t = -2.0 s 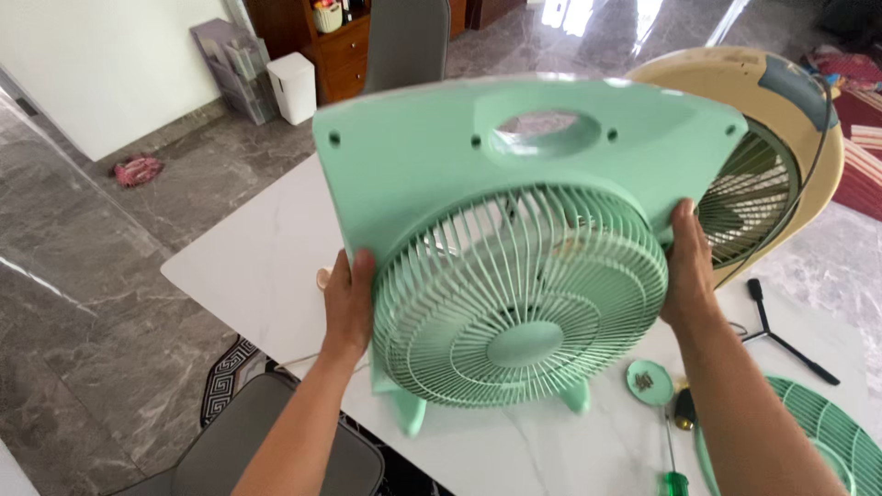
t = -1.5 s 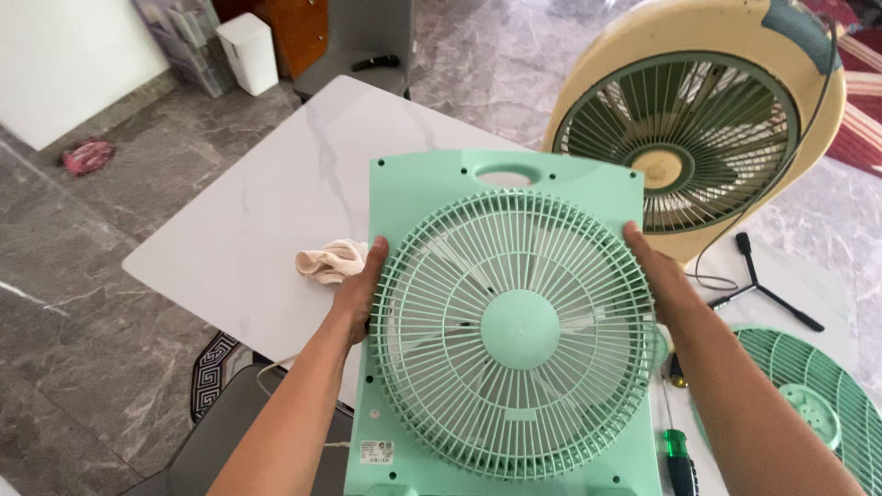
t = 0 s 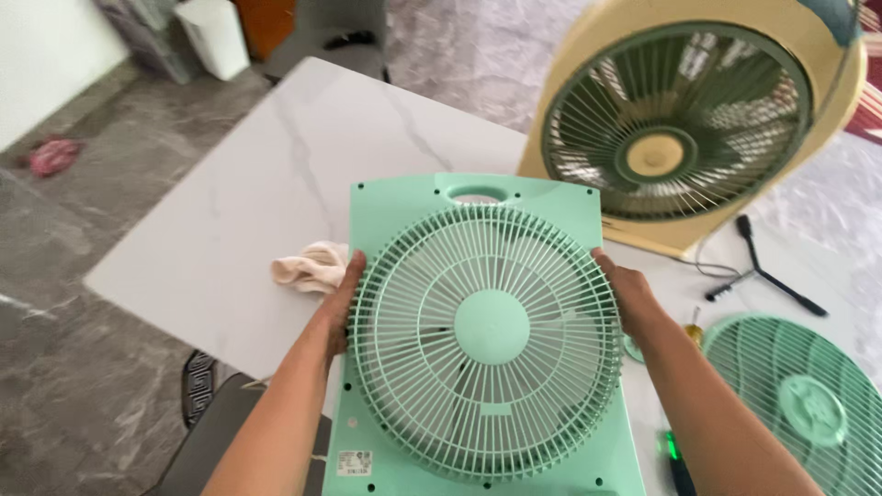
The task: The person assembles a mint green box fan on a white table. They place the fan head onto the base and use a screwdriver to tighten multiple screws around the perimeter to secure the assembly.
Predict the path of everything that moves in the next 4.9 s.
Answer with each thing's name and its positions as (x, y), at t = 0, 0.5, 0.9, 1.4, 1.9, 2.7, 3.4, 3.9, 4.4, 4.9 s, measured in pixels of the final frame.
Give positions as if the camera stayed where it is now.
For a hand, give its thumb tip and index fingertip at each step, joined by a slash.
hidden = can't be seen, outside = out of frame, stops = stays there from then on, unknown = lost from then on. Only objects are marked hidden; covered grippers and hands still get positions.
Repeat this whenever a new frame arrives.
mint green box fan: (482, 338) (447, 320) (447, 326) (443, 332) (464, 329) (466, 335) (467, 333) (471, 319) (481, 317) (480, 312)
left hand: (356, 252)/(393, 278) (287, 270)/(322, 284) (294, 295)/(318, 305) (292, 301)/(322, 305) (325, 269)/(356, 301) (345, 271)/(370, 293) (334, 324)/(347, 318) (357, 380)/(342, 387) (363, 384)/(341, 368) (460, 452)/(431, 459)
right hand: (597, 253)/(583, 281) (538, 202)/(525, 224) (525, 208)/(519, 237) (512, 215)/(512, 243) (558, 236)/(555, 268) (588, 284)/(569, 300) (609, 401)/(598, 416) (620, 412)/(611, 432) (618, 407)/(603, 431) (620, 424)/(641, 414)

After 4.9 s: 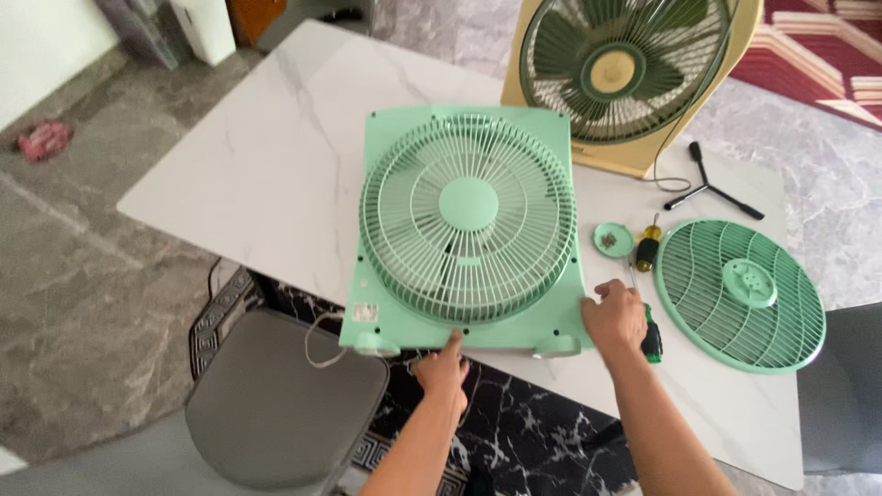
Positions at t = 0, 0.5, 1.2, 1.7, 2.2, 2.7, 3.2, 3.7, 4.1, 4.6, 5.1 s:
left hand: (460, 338)/(437, 353) (455, 343)/(439, 334) (441, 341)/(433, 346) (592, 284)/(595, 276) (632, 222)/(637, 219) (621, 205)/(625, 207) (546, 248)/(555, 247) (459, 330)/(471, 338) (463, 321)/(463, 319) (473, 323)/(475, 318) (479, 329)/(475, 326)
right hand: (585, 297)/(601, 288) (514, 334)/(507, 335) (508, 335)/(500, 342) (639, 287)/(631, 301) (610, 240)/(605, 237) (597, 246)/(598, 240) (607, 226)/(605, 224) (525, 285)/(522, 276) (487, 321)/(485, 312) (490, 322)/(490, 320) (507, 338)/(492, 323)

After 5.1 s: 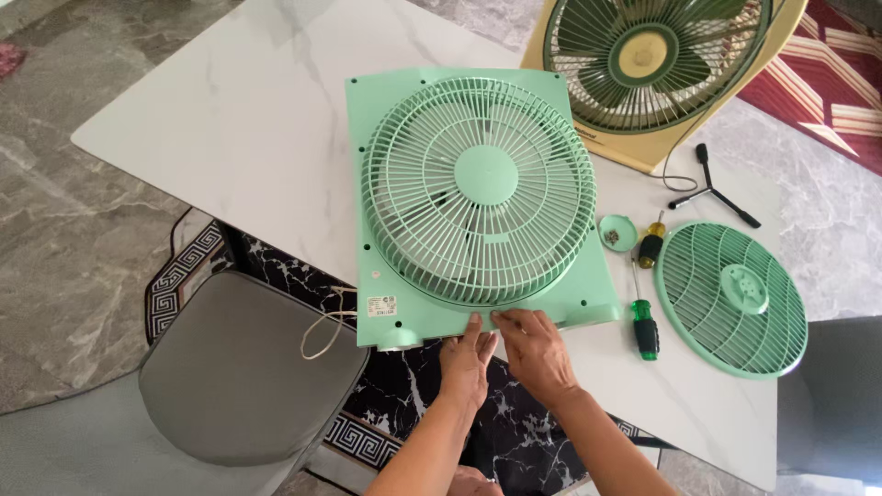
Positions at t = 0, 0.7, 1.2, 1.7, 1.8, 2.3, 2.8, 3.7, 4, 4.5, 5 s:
green and black screwdriver: (642, 318) (642, 318) (633, 311) (690, 289) (700, 273) (610, 292) (547, 289) (644, 299) (696, 297) (745, 292) (744, 283)
small metal screw: (492, 316) hidden hidden hidden hidden hidden hidden (533, 297) (584, 268) (641, 248) (631, 242)
left hand: (476, 320)/(470, 315) (477, 317)/(475, 322) (472, 323)/(471, 331) (480, 320)/(470, 328) (484, 318)/(478, 317) (487, 316)/(483, 315) (487, 316)/(483, 316) (492, 328)/(493, 316) (509, 317)/(510, 307) (512, 319)/(508, 308) (545, 307)/(543, 296)
right hand: (509, 334)/(495, 316) (569, 315)/(565, 299) (632, 322)/(646, 313) (691, 308)/(717, 295) (701, 301)/(725, 286) (623, 283)/(631, 277) (548, 288)/(564, 276) (688, 285)/(684, 290) (752, 295)/(738, 300) (797, 297)/(786, 303) (799, 284)/(786, 289)

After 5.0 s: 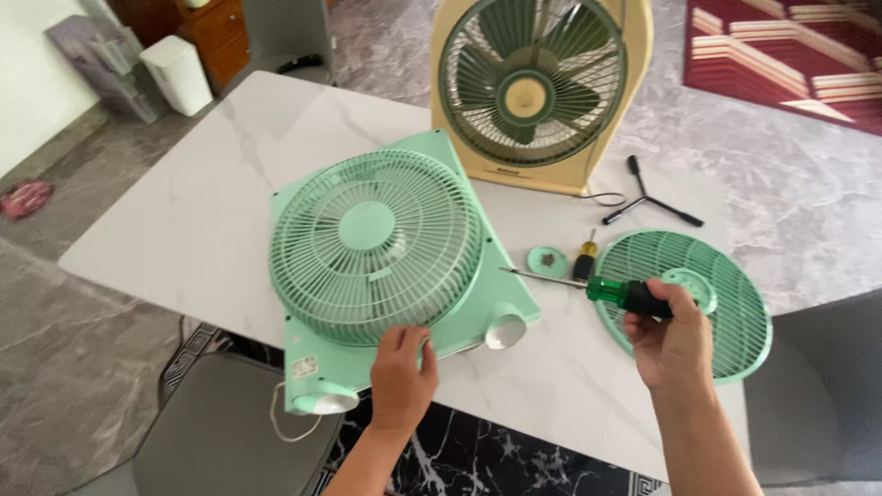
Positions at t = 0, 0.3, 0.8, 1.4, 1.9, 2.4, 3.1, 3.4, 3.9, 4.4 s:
green and black screwdriver: (611, 291) (638, 282) (654, 271) (646, 259) (650, 240) (567, 228) (444, 301) (425, 307) (418, 310) (417, 314)
small metal screw: (507, 269) (533, 253) hidden hidden hidden hidden hidden hidden hidden hidden
left hand: (429, 344)/(425, 334) (529, 265)/(533, 244) (565, 248)/(561, 249) (519, 259)/(523, 263) (544, 238)/(544, 241) (410, 303)/(407, 309) (420, 348)/(418, 346) stops
right hand: (660, 283)/(653, 289) (690, 277)/(683, 284) (702, 262)/(693, 267) (680, 255)/(678, 261) (681, 235)/(681, 240) (599, 215)/(604, 208) (449, 288)/(463, 276) (424, 301)/(439, 287) (419, 306)/(432, 291) (415, 316)/(428, 298)

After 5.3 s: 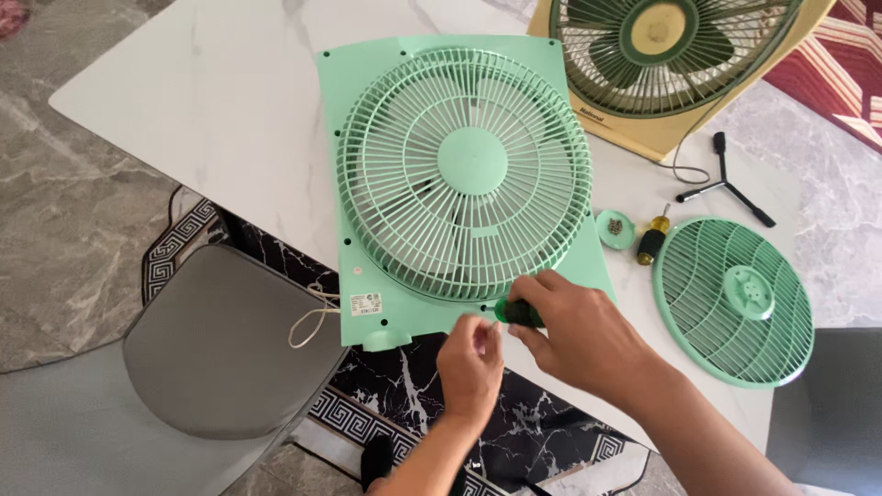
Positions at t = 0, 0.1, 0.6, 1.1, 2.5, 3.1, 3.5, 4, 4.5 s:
left hand: (496, 324)/(485, 323) (498, 324)/(490, 314) (489, 314)/(488, 304) (490, 318)/(486, 303) (486, 320)/(487, 308) (486, 321)/(482, 312) (497, 324)/(485, 306) stops
right hand: (513, 334)/(517, 302) (509, 327)/(524, 299) (505, 326)/(519, 296) (505, 337)/(514, 311) (495, 322)/(531, 307) (494, 313)/(531, 305) (514, 328)/(520, 311) (520, 343)/(509, 310) (499, 317)/(526, 297)

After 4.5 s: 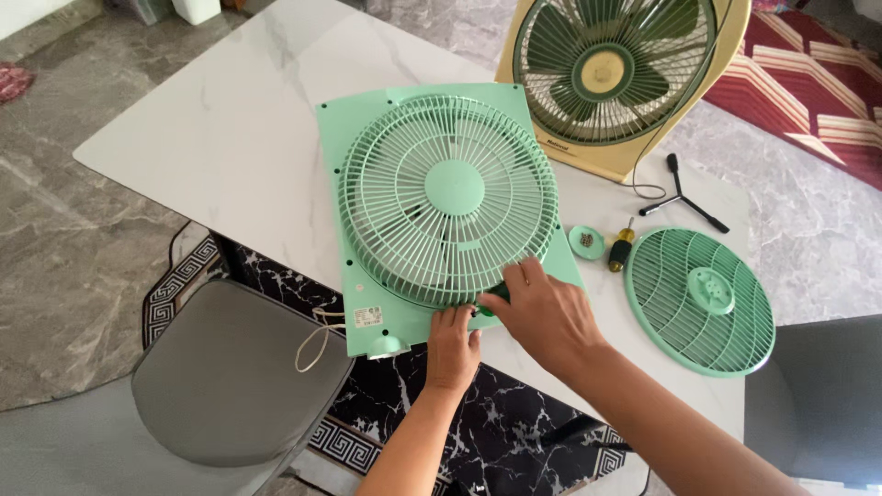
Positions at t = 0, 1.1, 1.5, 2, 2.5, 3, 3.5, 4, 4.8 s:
green and black screwdriver: (493, 299) (493, 303) (489, 306) (504, 285) (622, 270) (619, 275) (607, 262) (608, 259) (590, 283)
left hand: (479, 331)/(473, 306) (479, 331)/(473, 307) (477, 330)/(474, 307) (479, 325)/(478, 302) (488, 330)/(483, 309) (541, 314)/(546, 294) (531, 318)/(537, 297) (532, 324)/(539, 290) (532, 322)/(542, 290)
right hand: (483, 306)/(505, 288) (488, 308)/(514, 298) (487, 321)/(502, 292) (492, 271)/(537, 281) (636, 249)/(669, 261) (632, 269)/(655, 265) (619, 257)/(638, 250) (623, 252)/(643, 247) (591, 298)/(604, 273)

